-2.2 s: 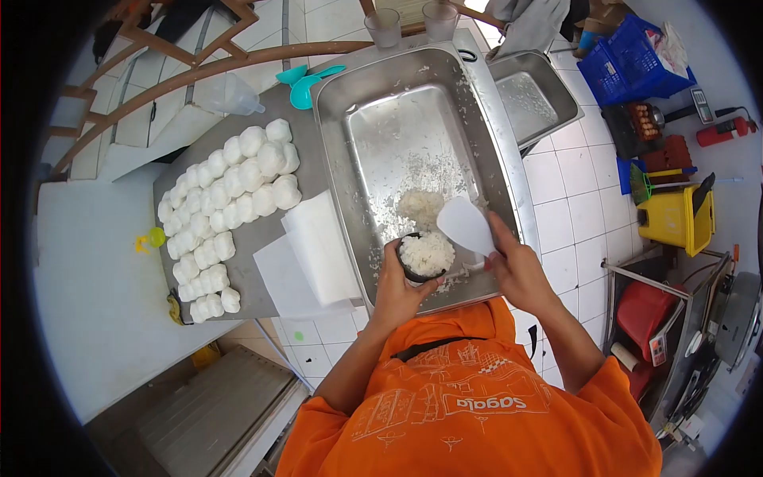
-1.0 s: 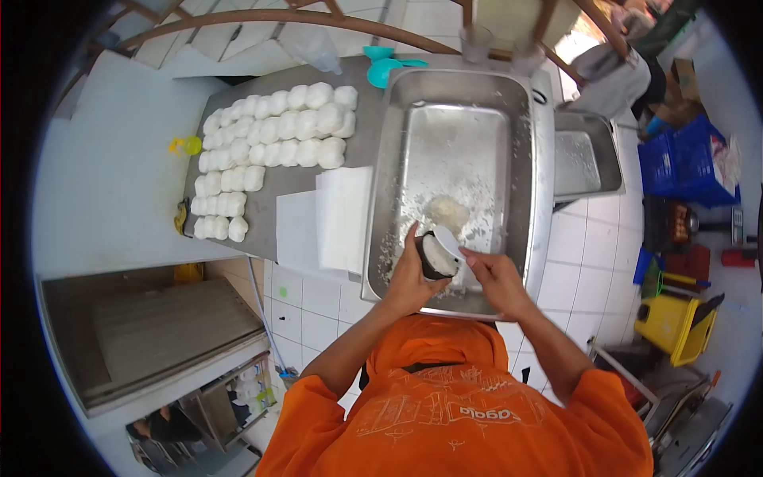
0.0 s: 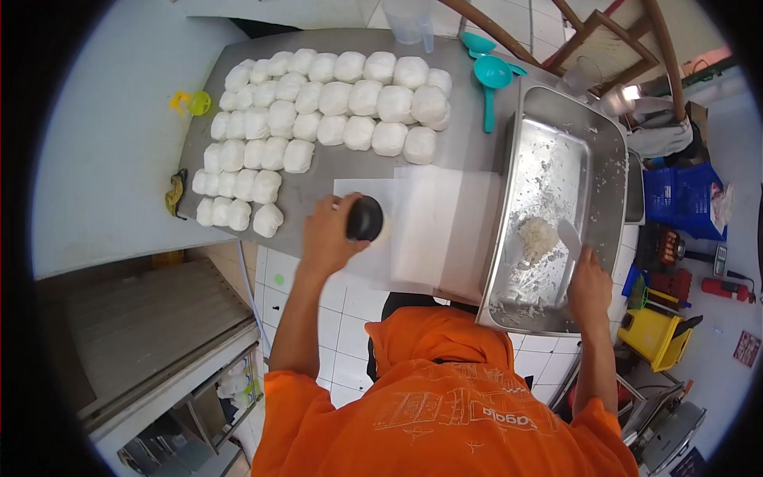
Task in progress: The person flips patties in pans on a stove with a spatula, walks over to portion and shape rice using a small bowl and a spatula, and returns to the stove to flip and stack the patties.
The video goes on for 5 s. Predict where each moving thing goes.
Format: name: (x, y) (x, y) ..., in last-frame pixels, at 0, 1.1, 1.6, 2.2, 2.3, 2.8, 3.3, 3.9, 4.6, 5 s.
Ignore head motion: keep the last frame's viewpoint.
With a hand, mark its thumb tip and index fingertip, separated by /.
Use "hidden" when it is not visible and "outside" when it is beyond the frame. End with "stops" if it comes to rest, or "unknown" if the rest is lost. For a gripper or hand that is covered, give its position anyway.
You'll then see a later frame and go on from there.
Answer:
small black bowl: (364, 219) (485, 199) (492, 191) (478, 195) (478, 197) (509, 193) (538, 226) (559, 271) (549, 282) (530, 265)
white plastic rice spatula: (571, 241) (524, 273) (516, 272) (543, 289) (544, 259) (531, 266) (518, 273) (576, 269) (552, 285) (564, 273)
molded rice portion: hidden hidden hidden hidden hidden hidden hidden (560, 270) (542, 267) (531, 266)
left hand: (361, 243)/(357, 195) (496, 234)/(480, 168) (502, 226)/(490, 161) (490, 229)/(474, 166) (489, 231)/(474, 168) (523, 224)/(501, 165) (541, 253)/(530, 198) (563, 296)/(558, 244) (551, 307)/(552, 260) (526, 286)/(531, 241)
right hand: (581, 270)/(582, 249) (539, 283)/(539, 279) (520, 290)/(521, 289) (563, 286)/(562, 288) (571, 281)/(571, 282) (519, 294)/(519, 294) (514, 294)/(514, 291) (582, 288)/(585, 281) (562, 308)/(553, 285) (580, 290)/(575, 268)

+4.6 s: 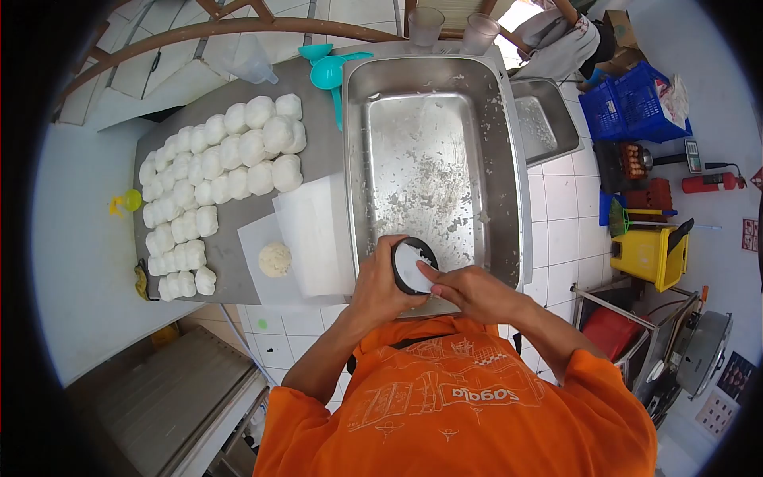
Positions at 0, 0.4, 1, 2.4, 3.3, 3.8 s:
small black bowl: (412, 266) (391, 254) (372, 227) (412, 253) (417, 263) (385, 268)
white plastic rice spatula: (416, 268) (438, 248) (417, 258) (483, 229) (448, 261) (391, 270)
molded rice portion: (401, 252) (392, 254) (371, 227) (414, 251) (420, 263) hidden
left hand: (429, 291)/(406, 242) (402, 275)/(374, 231) (396, 241)/(350, 205) (438, 272)/(396, 229) (432, 279)/(402, 239) (407, 294)/(372, 245)
right hand: (437, 290)/(421, 268) (463, 262)/(455, 238) (430, 265)/(431, 260) (487, 262)/(493, 234) (459, 263)/(444, 252) (418, 295)/(403, 265)

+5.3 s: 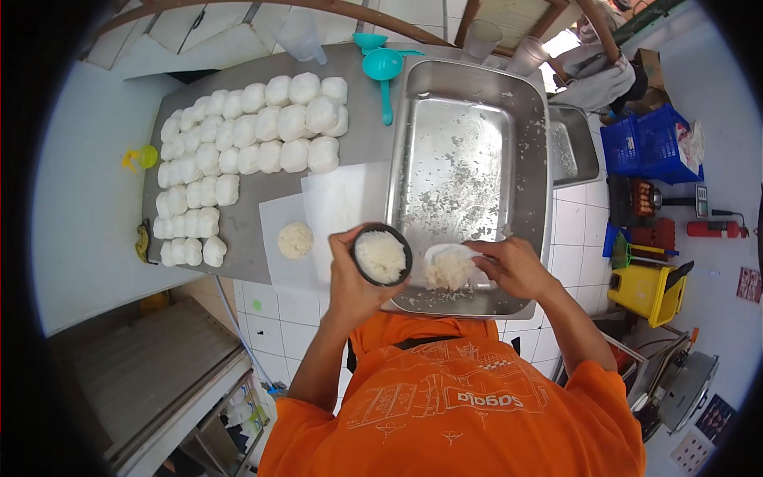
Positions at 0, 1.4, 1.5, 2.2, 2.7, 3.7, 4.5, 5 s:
small black bowl: (380, 255) (451, 268) (441, 269) (433, 245) (433, 246) (441, 244) (299, 227) (324, 280)
white plastic rice spatula: (453, 256) (449, 279) (467, 258) (477, 217) (441, 244) (452, 230) (464, 255) (441, 250)
molded rice portion: (380, 255) (452, 265) (448, 274) (434, 244) (434, 227) (451, 246) (293, 227) (318, 279)
left hand: (409, 278)/(362, 232) (464, 287)/(439, 231) (458, 290)/(431, 232) (447, 269)/(410, 219) (401, 234)/(424, 217) (422, 235)/(435, 213) (269, 218)/(297, 203) (285, 258)/(295, 237)
right hand: (478, 261)/(467, 246) (452, 280)/(474, 306) (468, 261)/(480, 280) (491, 233)/(487, 213) (469, 274)/(458, 237) (481, 256)/(475, 240) (484, 260)/(484, 245) (341, 249)/(310, 241)

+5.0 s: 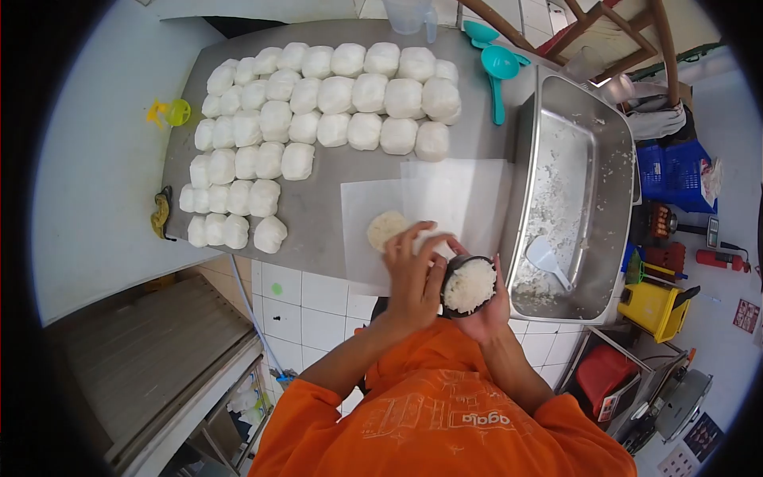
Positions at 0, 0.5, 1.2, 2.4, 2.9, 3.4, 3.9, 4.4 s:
small black bowl: (469, 285) (475, 244) (455, 213) (566, 192) (568, 186) (568, 182) (558, 183) (561, 181)
white plastic rice spatula: (546, 259) (546, 259) (546, 259) (558, 242) (559, 252) (560, 262) (541, 260) (521, 257)
white wrapping paper sheet: (373, 233) (362, 227) (352, 220) stops
molded rice portion: (387, 231) (369, 225) (346, 218) stops
molded rice portion: (470, 285) (476, 243) hidden hidden (486, 209) stops
left hand: (446, 261)/(448, 236) (339, 234)/(340, 204) (294, 215)/(288, 188) (569, 223)/(557, 161) (569, 216)/(554, 153) (571, 209)/(549, 152) (570, 212)/(549, 168) (567, 206)/(540, 161)
right hand: (495, 253)/(450, 241) (492, 238)/(473, 222) (448, 218)/(463, 195) (580, 262)/(572, 248) (596, 239)/(600, 236) (577, 256)/(580, 259) (557, 196)/(554, 198) (539, 247)/(538, 249)

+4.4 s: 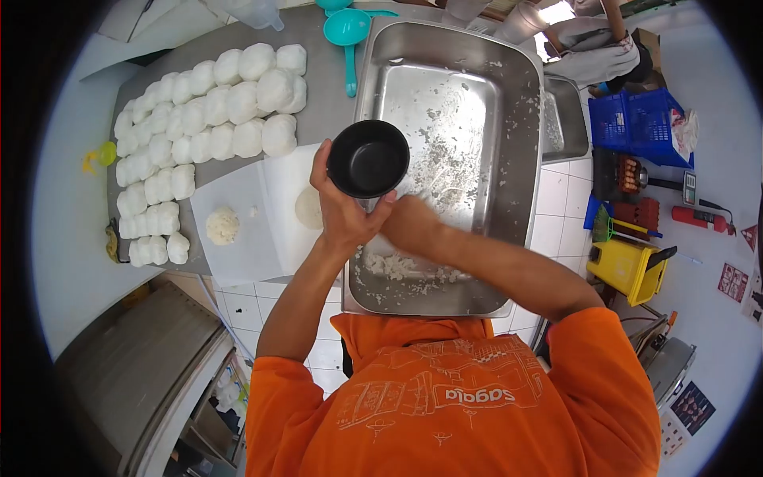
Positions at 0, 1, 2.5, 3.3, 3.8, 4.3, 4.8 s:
small black bowl: (368, 159) (374, 156) (362, 320) outside outside outside outside
white plastic rice spatula: (381, 244) (388, 250) (462, 275) outside outside outside outside
left hand: (391, 188)/(321, 146) (394, 188)/(332, 138) (382, 342)/(354, 298) outside outside outside outside
right hand: (398, 233)/(401, 234) (395, 251)/(400, 247) (474, 316)/(498, 286) outside outside outside outside

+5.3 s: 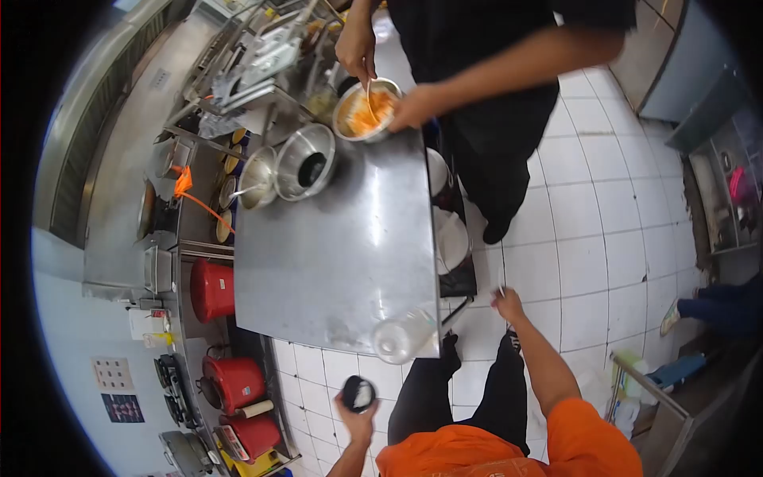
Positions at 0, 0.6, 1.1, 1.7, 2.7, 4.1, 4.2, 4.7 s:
small black bowl: (359, 394) (341, 105) (298, 321) (332, 422) hidden (412, 237) (403, 234) (401, 220)
white plastic rice spatula: (502, 287) (529, 362) (510, 435) (343, 418) (507, 362) (455, 251) stops
left hand: (379, 401)/(346, 388) (331, 122)/(336, 86) (317, 340)/(287, 301) (344, 438)/(313, 402) (409, 319)/(402, 305) (421, 241)/(403, 234) (411, 236)/(396, 228) (408, 224)/(394, 217)
right hand: (495, 291)/(495, 294) (521, 372)/(515, 374) (494, 408)/(503, 400) (356, 446)/(338, 428) (505, 367)/(508, 358) (501, 247)/(501, 244) (508, 251)/(508, 248) (529, 287)/(528, 285)

